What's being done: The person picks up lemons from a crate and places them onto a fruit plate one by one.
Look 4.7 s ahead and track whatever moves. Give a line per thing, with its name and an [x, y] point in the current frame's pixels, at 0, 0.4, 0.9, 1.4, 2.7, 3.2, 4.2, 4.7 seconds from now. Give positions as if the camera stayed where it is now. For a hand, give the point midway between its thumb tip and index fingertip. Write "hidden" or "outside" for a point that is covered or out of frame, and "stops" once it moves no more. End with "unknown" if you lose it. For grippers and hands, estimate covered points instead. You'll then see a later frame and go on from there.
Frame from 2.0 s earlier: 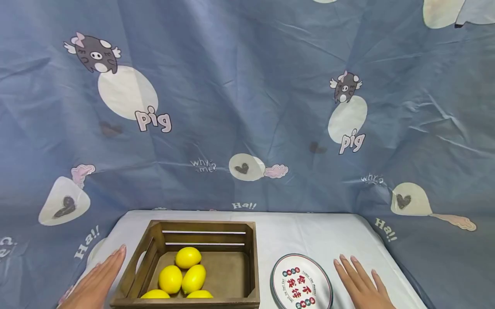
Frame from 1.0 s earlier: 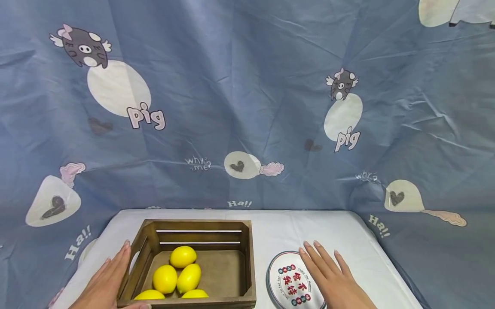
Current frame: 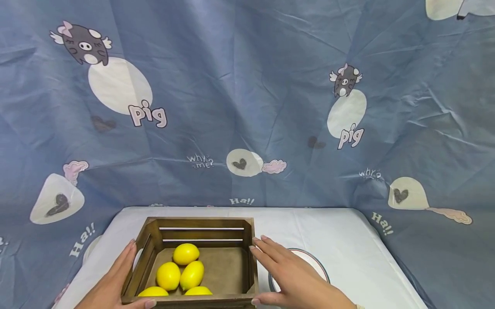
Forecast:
right hand: [247, 273] [232, 270] [212, 264] [196, 260] [187, 276] [195, 273] [189, 274] [193, 273]

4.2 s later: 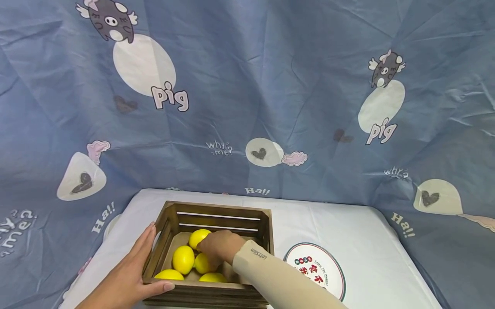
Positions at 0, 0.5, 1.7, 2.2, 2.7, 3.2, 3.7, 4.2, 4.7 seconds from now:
yellow lemon: [205, 264] [208, 263] [205, 256] [208, 251] [216, 251] [220, 251] [227, 251] [235, 256] [246, 257]
right hand: [204, 260] [209, 261] [204, 256] [205, 252] [211, 251] [215, 251] [222, 251] [229, 258] [237, 258]

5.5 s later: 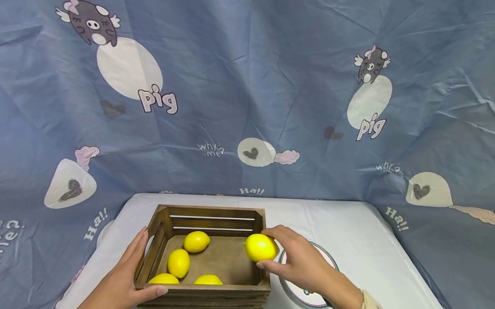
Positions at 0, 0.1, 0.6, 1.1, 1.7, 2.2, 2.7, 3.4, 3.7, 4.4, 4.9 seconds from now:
yellow lemon: [261, 248] [264, 248] [287, 247] [300, 250] [311, 252] [317, 255] [319, 257] stops
right hand: [254, 250] [257, 249] [280, 249] [292, 251] [304, 251] [310, 255] [313, 258] [315, 257] [314, 257] [307, 246] [288, 240]

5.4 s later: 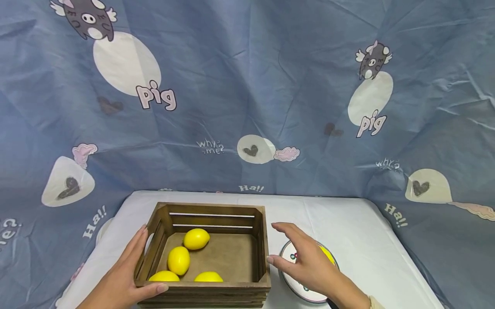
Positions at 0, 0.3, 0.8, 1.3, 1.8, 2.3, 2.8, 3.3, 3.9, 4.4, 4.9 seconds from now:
yellow lemon: [208, 278] [208, 278] [208, 278] [208, 278] [208, 278] [208, 278] [208, 278] [208, 278] [205, 278] [206, 275] [204, 267]
right hand: [264, 241] [249, 242] [230, 241] [209, 243] [195, 258] [190, 266] [196, 274] [198, 277] [197, 278] [207, 274] [203, 268]

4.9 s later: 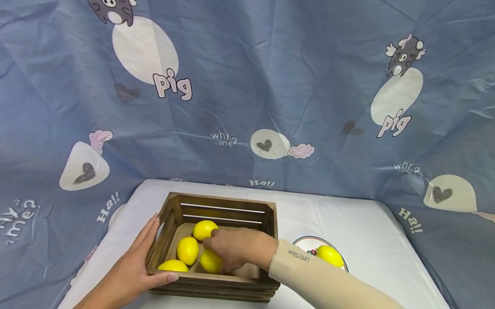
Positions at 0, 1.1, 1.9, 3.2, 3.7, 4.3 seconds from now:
yellow lemon: [213, 260] [244, 231] [297, 228] [311, 241] [308, 245] [306, 247]
right hand: [213, 261] [238, 233] [289, 229] [305, 241] [301, 244] [300, 247]

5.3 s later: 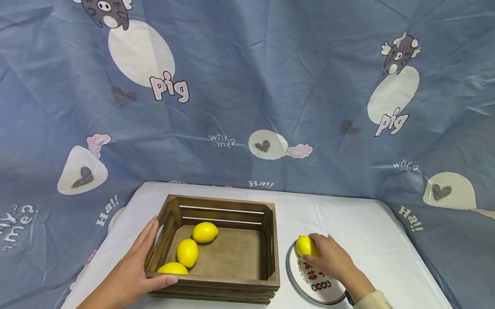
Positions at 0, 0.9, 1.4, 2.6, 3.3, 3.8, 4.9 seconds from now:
right hand: [300, 248] [298, 240] [291, 225] [212, 224] [194, 229] [195, 237] [199, 241]

